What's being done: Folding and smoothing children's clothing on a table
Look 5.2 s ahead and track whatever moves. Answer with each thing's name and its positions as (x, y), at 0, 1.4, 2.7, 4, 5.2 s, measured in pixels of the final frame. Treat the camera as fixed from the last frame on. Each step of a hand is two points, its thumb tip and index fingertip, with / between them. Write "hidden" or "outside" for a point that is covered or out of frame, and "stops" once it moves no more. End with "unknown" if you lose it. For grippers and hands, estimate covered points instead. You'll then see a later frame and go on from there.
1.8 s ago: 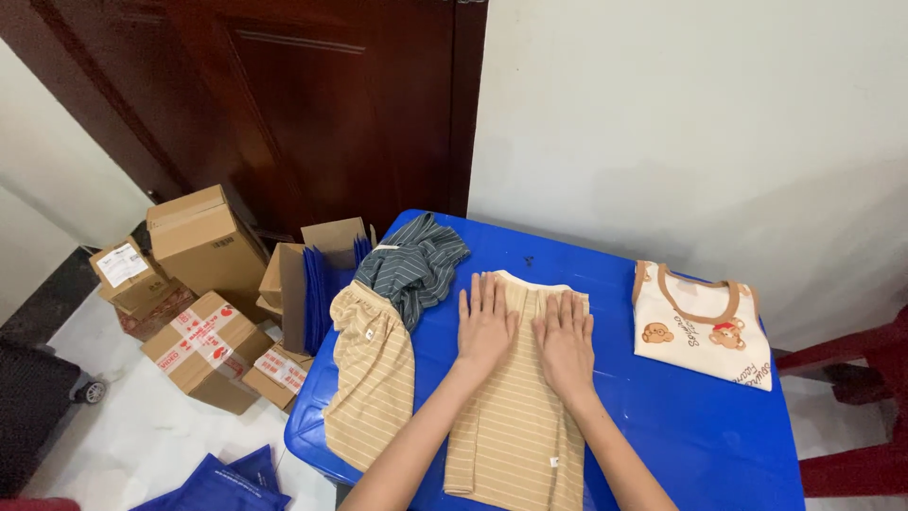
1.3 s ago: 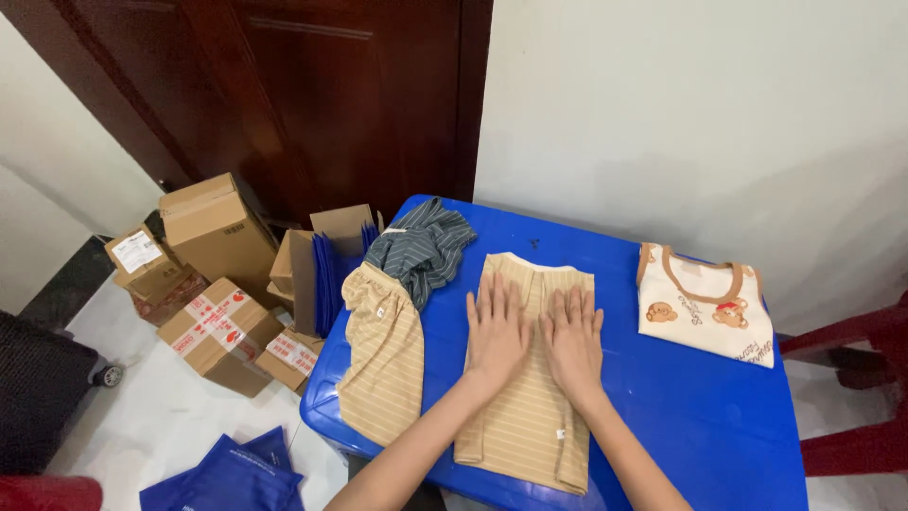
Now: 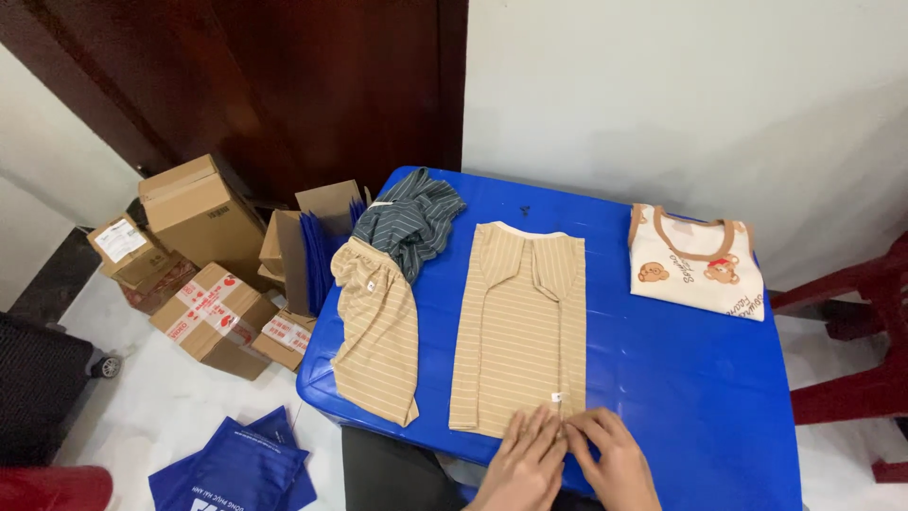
left hand: (561, 466)/(569, 433) (519, 403)/(520, 364) (509, 294)/(490, 259) (516, 337)/(504, 296) (456, 434)/(466, 415)
right hand: (568, 430)/(565, 425) (578, 425)/(573, 393) (532, 303)/(561, 273) (523, 339)/(548, 301) (577, 459)/(572, 441)

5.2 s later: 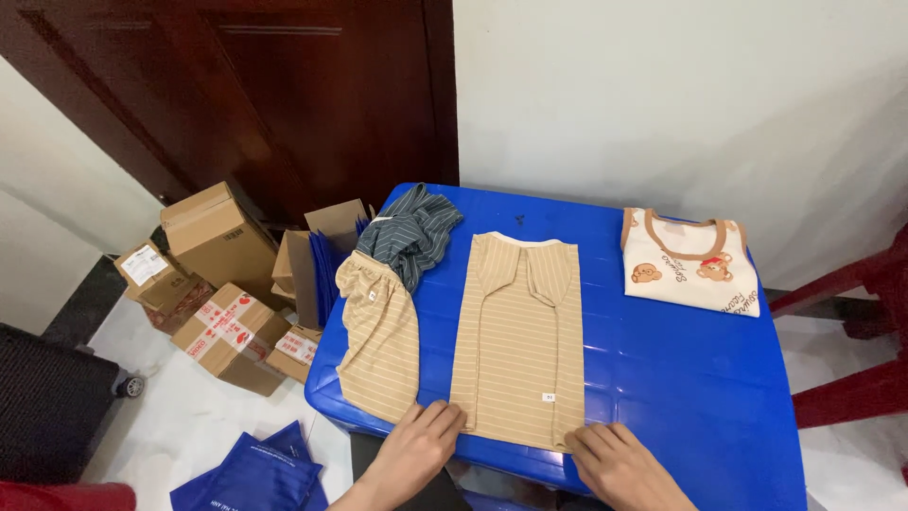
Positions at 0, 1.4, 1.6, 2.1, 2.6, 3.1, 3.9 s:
beige striped shorts: (379, 336) (402, 372) (412, 420) (576, 467) (662, 389) (707, 393) (697, 414)
left hand: (453, 435)/(462, 416) (396, 371)/(399, 373) (433, 472)/(426, 469) (509, 458)/(509, 436) (574, 319)/(589, 313) (594, 385)/(630, 392) outside/(700, 470)
right hand: (573, 458)/(567, 440) (475, 373)/(459, 336) (452, 390)/(435, 380) (591, 406)/(593, 414) (805, 320)/(794, 326) (759, 491)/(757, 483) (746, 483)/(728, 463)

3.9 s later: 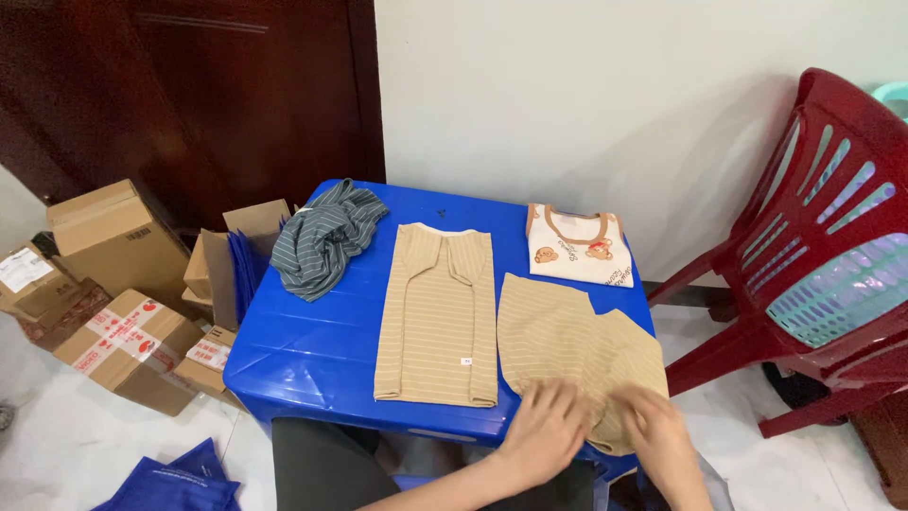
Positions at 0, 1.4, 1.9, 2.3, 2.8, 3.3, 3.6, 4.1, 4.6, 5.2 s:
left hand: (587, 428)/(587, 396) (561, 422)/(554, 397) (557, 420)/(550, 397) (557, 421)/(547, 395) (559, 421)/(550, 394) (554, 330)/(542, 300) (552, 318)/(540, 287) (568, 329)/(552, 295) (644, 442)/(643, 434) (624, 429)/(622, 444)
right hand: (623, 407)/(610, 395) (503, 323)/(504, 296) (510, 328)/(511, 296) (518, 309)/(520, 282) (588, 338)/(588, 309) (577, 341)/(579, 315) (578, 340)/(582, 314) (570, 319)/(580, 297) (664, 326)/(668, 320) (675, 377)/(659, 377)

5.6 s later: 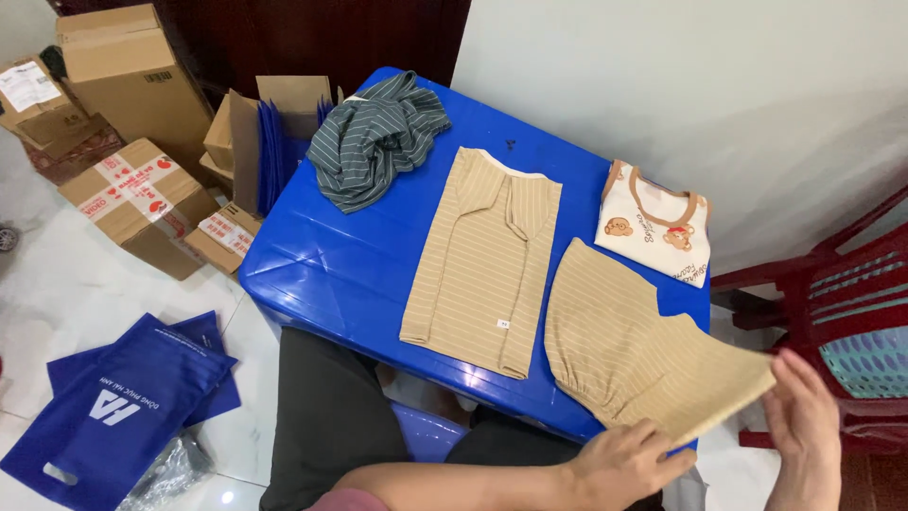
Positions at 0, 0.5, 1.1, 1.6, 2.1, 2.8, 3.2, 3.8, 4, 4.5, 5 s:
beige striped shorts: (638, 355) (593, 326) (588, 321) (616, 334) (632, 345) stops
left hand: (665, 460)/(686, 455) (583, 384)/(585, 382) (571, 398)/(562, 373) (558, 398)/(586, 381) (551, 354)/(560, 346) (589, 342)/(599, 338) (594, 371)/(603, 342) (595, 344)/(597, 318) (597, 350)/(597, 317) (591, 348)/(599, 318) (627, 366)/(621, 309)
right hand: (778, 367)/(781, 354) (600, 244)/(606, 234) (611, 248)/(608, 238) (672, 320)/(677, 318) (674, 304)/(673, 297) (671, 279)/(669, 282) (638, 319)/(642, 300) (636, 307)/(655, 283) (630, 333)/(654, 306) (617, 320)/(628, 288) (631, 305)/(640, 276)

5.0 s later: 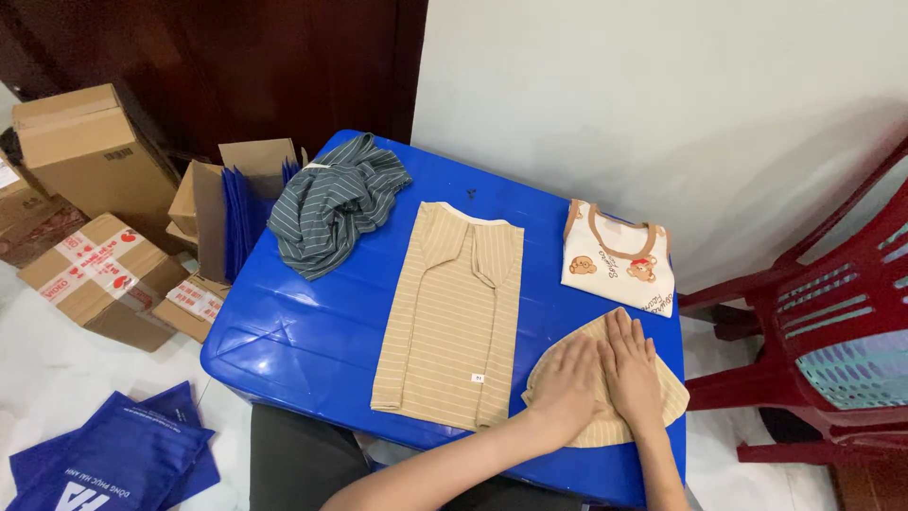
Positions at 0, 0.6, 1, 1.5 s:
right hand: (603, 344)/(609, 313) (604, 344)/(610, 314) (616, 345)/(616, 316) (621, 382)/(641, 347)

